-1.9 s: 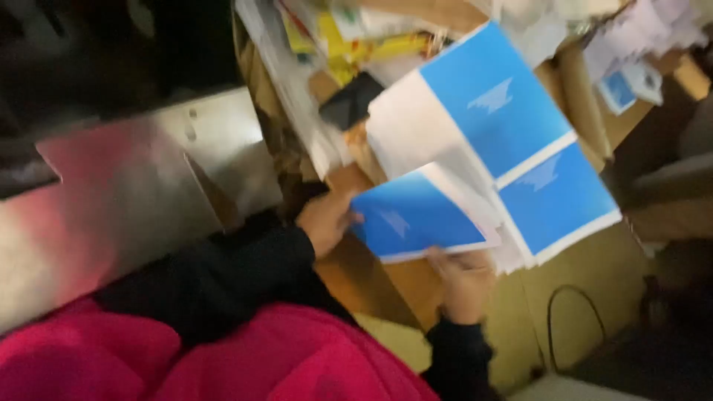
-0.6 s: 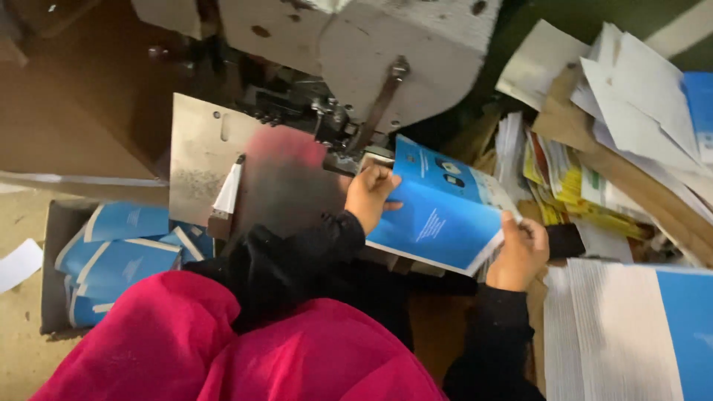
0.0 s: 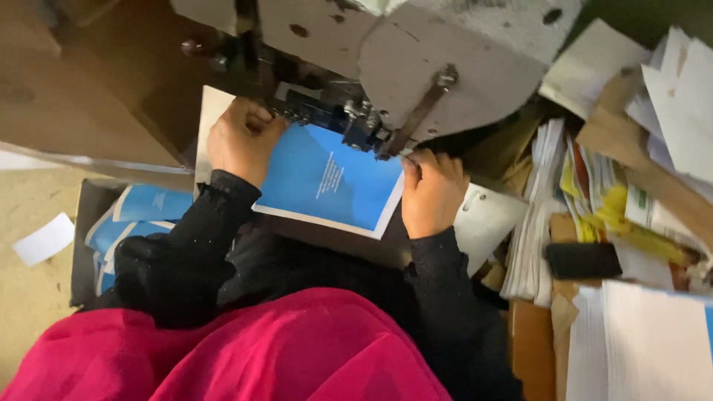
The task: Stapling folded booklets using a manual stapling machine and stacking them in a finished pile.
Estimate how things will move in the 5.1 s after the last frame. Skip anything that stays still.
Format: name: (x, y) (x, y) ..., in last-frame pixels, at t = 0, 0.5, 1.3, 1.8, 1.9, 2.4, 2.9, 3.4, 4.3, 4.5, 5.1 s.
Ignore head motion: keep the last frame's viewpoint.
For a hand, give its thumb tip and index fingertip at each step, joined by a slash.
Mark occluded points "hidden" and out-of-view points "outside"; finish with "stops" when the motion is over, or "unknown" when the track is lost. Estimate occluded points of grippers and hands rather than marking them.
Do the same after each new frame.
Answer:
blue folded booklet: (329, 178) (373, 192) (305, 270) (322, 259) (325, 257) (343, 246) stops
blue folded booklet: outside outside outside outside outside outside outside (594, 400) (510, 347) (460, 312) (465, 231)
left hand: (282, 122)/(264, 125) (343, 168)/(337, 153) (260, 237)/(265, 244) outside (702, 393)/outside (678, 369)/outside outside outside/(645, 398) (479, 322)/(494, 325) (432, 297)/(402, 260) (428, 195)/(422, 200)
right hand: (404, 160)/(413, 164) (406, 161)/(410, 162) (369, 288)/(379, 251) outside outside outside outside outside outside (568, 363)/(561, 387) (544, 248)/(569, 262)

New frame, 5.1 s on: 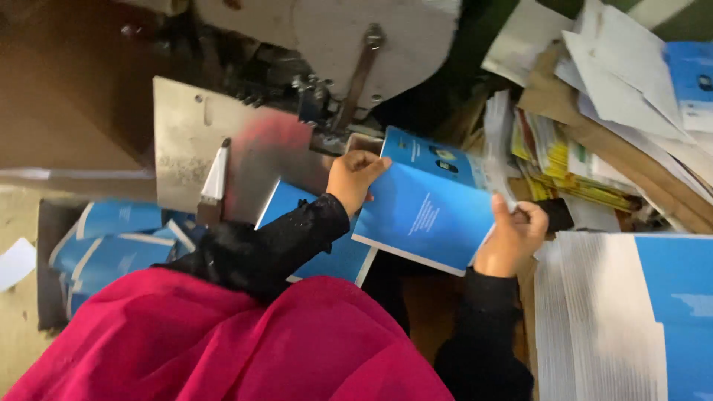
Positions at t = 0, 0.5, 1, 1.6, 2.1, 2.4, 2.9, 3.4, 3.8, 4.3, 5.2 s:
blue folded booklet: (429, 200) (290, 156) (313, 162) (337, 175) (291, 233) (334, 245) stops
blue folded booklet: (691, 365) (691, 365) (691, 365) (691, 365) (691, 365) (691, 365) outside outside outside (573, 386) (476, 273)
left hand: (387, 161)/(383, 167) (234, 113)/(222, 113) (264, 126)/(254, 125) (297, 190)/(284, 178) (244, 203)/(231, 197) (494, 269)/(512, 270) (645, 336)/(674, 346) outside outside (518, 345)/(525, 338) (398, 230)/(396, 233)
right hand: (493, 198)/(516, 207) (356, 138)/(362, 134) (360, 130)/(365, 132) (358, 186)/(363, 131) (333, 242)/(343, 210) (476, 296)/(487, 283) outside outside outside (554, 397)/(558, 396) (546, 305)/(557, 293)

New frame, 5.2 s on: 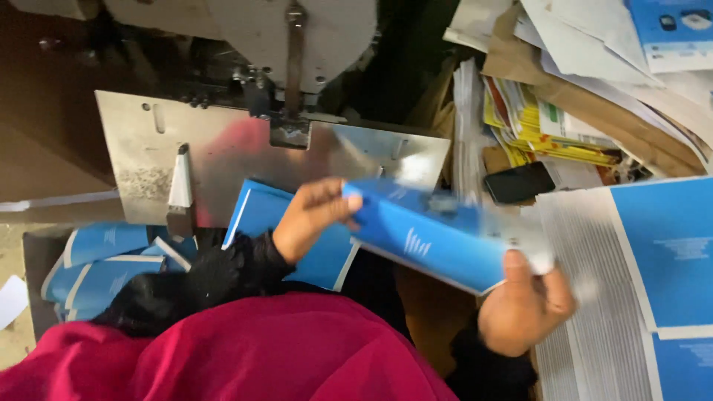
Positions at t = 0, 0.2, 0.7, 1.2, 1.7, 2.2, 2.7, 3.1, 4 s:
blue folded booklet: (440, 234) (484, 126) (324, 160) (258, 157) (303, 163) (309, 170) (240, 215) (266, 240) (266, 240)
blue folded booklet: (668, 254) (668, 254) (668, 254) (668, 254) (668, 254) (668, 254) (668, 254) (668, 254) outside
left hand: (358, 203)/(358, 207) (368, 134)/(372, 141) (266, 144)/(263, 147) (188, 109)/(176, 116) (271, 149)/(256, 122) (273, 194)/(256, 190) (166, 254)/(183, 262) (521, 249)/(557, 245) outside
right hand: (512, 256)/(523, 244) (542, 198)/(543, 202) (380, 131)/(396, 126) (319, 119)/(327, 121) (318, 126)/(323, 123) (328, 181)/(322, 120) (305, 217)/(304, 187) (612, 321)/(634, 309) outside

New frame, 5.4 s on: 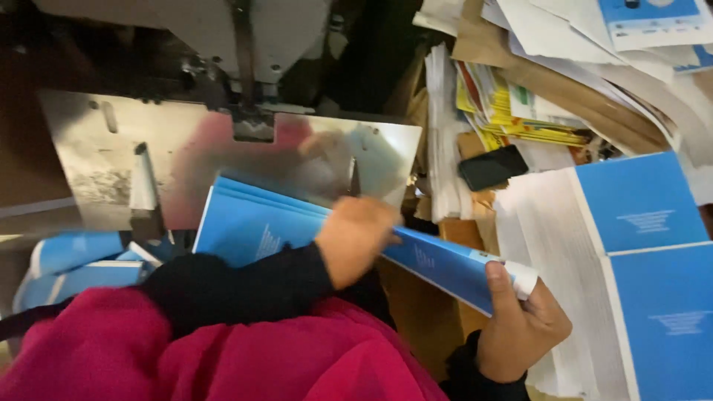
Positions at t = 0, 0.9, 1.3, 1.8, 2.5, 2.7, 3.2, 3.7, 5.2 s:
blue folded booklet: (451, 265) (347, 146) (232, 152) (265, 158) (278, 149) (278, 151) (271, 235) (110, 222) hidden
left hand: (399, 235)/(390, 234) (266, 128)/(272, 141) (135, 103)/(119, 109) (195, 128)/(188, 119) (229, 194)/(220, 190) (157, 183)/(143, 179) (283, 235)/(254, 193) (57, 260)/(9, 240) (520, 213)/(517, 192)
right hand: (495, 261)/(500, 264) (394, 143)/(408, 138) (284, 112)/(288, 110) (284, 112)/(289, 115) (287, 164)/(275, 114) (297, 158)/(282, 152) (277, 258)/(264, 235) (283, 224)/(280, 211) outside

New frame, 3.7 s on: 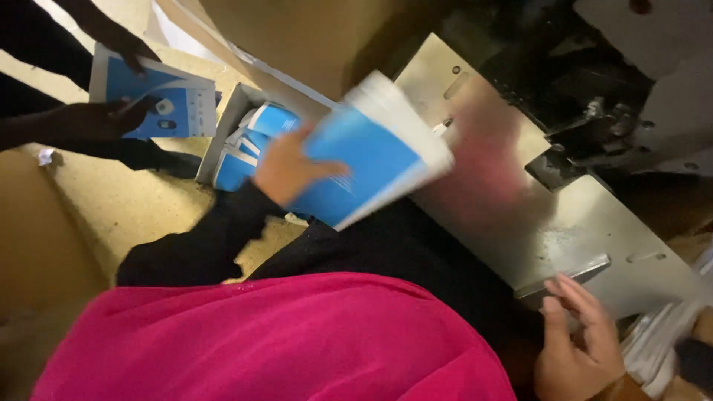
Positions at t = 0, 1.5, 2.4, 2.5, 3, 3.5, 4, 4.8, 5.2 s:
left hand: (348, 171)/(318, 127) outside outside outside outside outside outside outside (566, 341)/(570, 302)
right hand: (550, 295)/(558, 284) outside outside outside outside outside outside outside outside

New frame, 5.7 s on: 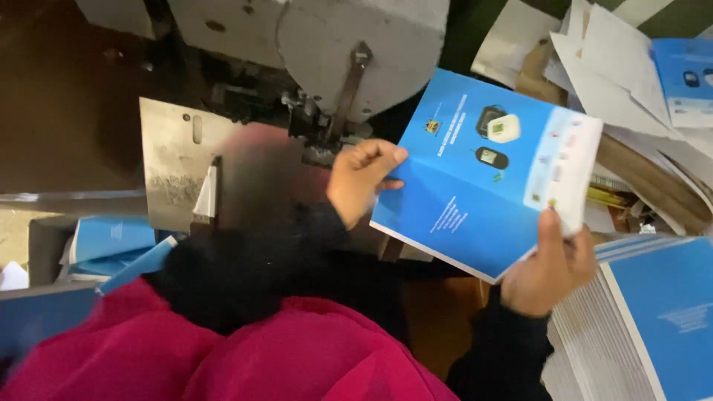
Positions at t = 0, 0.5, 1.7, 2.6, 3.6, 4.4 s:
blue folded booklet: (479, 173) (309, 181) (305, 190) hidden (330, 256) (330, 256)
blue folded booklet: (671, 306) (671, 306) (671, 306) (671, 306) (655, 393) (550, 378)
left hand: (402, 153)/(404, 157) (244, 143)/(250, 146) (284, 248)/(286, 234) (628, 311)/(666, 321) (593, 339)/(611, 301) (498, 325)/(494, 333)
right hand: (548, 215)/(547, 219) (373, 154)/(382, 152) (334, 221)/(345, 169) outside outside (571, 397)/(575, 395)

